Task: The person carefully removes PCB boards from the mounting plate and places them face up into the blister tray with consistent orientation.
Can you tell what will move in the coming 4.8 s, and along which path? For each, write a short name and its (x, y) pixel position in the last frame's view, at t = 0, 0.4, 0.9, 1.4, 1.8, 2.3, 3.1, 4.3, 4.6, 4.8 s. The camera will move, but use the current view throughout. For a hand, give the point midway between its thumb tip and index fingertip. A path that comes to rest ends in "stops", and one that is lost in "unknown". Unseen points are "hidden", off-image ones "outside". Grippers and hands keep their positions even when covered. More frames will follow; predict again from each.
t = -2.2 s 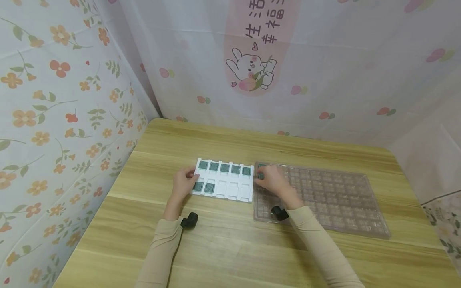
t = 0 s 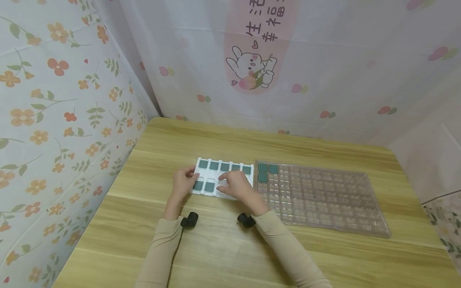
small green square PCB: (209, 186) (209, 186) (209, 186) (209, 187) (209, 186) (210, 186) (217, 186) (230, 184) (233, 183) (235, 182)
right hand: (220, 184) (216, 185) (212, 187) (213, 188) (212, 188) (213, 187) (220, 187) (233, 185) (237, 183) (239, 183)

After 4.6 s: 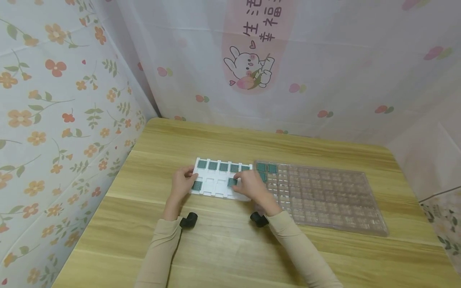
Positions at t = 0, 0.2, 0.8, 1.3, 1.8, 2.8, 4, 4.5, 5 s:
small green square PCB: (232, 182) (234, 182) (243, 180) (250, 179) (256, 177) (271, 173) (283, 169) stops
right hand: (236, 182) (238, 183) (246, 181) (254, 180) (261, 179) (277, 175) (288, 169) stops

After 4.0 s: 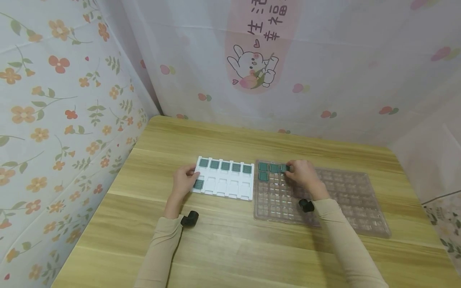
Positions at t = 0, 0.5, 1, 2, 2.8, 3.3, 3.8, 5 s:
right hand: (290, 170) (290, 170) (290, 170) (289, 170) (285, 170) (281, 171) (276, 172) (260, 174)

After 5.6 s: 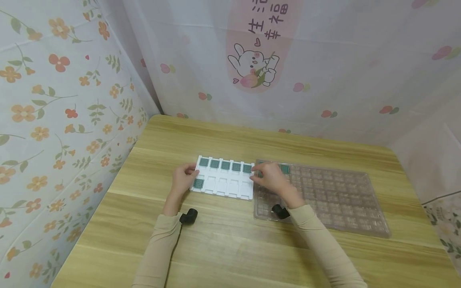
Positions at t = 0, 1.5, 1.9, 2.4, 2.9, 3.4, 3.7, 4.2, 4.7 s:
right hand: (253, 175) (239, 177) (236, 179) (228, 181) (221, 183) (215, 184) (213, 184) (208, 183) (204, 184)

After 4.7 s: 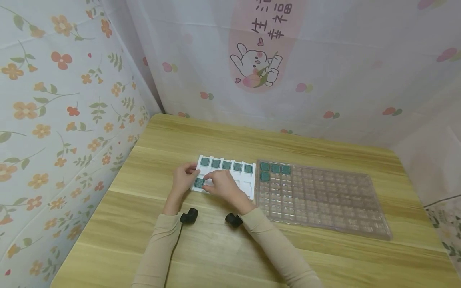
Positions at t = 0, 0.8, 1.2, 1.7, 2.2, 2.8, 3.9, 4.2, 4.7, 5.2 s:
small green square PCB: (200, 183) (199, 183) (199, 183) (199, 182) (199, 183) (200, 183) (208, 183) (211, 181) (214, 181) (219, 179)
right hand: (205, 183) (202, 185) (202, 184) (202, 184) (202, 184) (203, 185) (212, 183) (215, 182) (217, 181) (223, 180)

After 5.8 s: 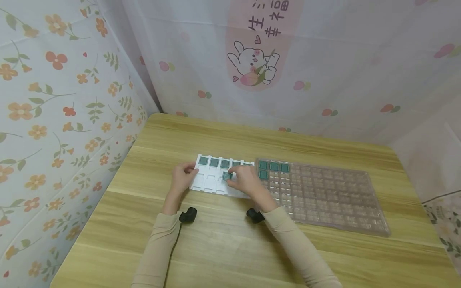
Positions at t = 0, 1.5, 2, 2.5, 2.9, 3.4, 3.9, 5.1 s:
small green square PCB: (227, 176) (251, 175) (257, 175) (266, 175) (270, 175) (273, 174) stops
right hand: (230, 177) (254, 176) (261, 177) (269, 177) (274, 176) (277, 176) stops

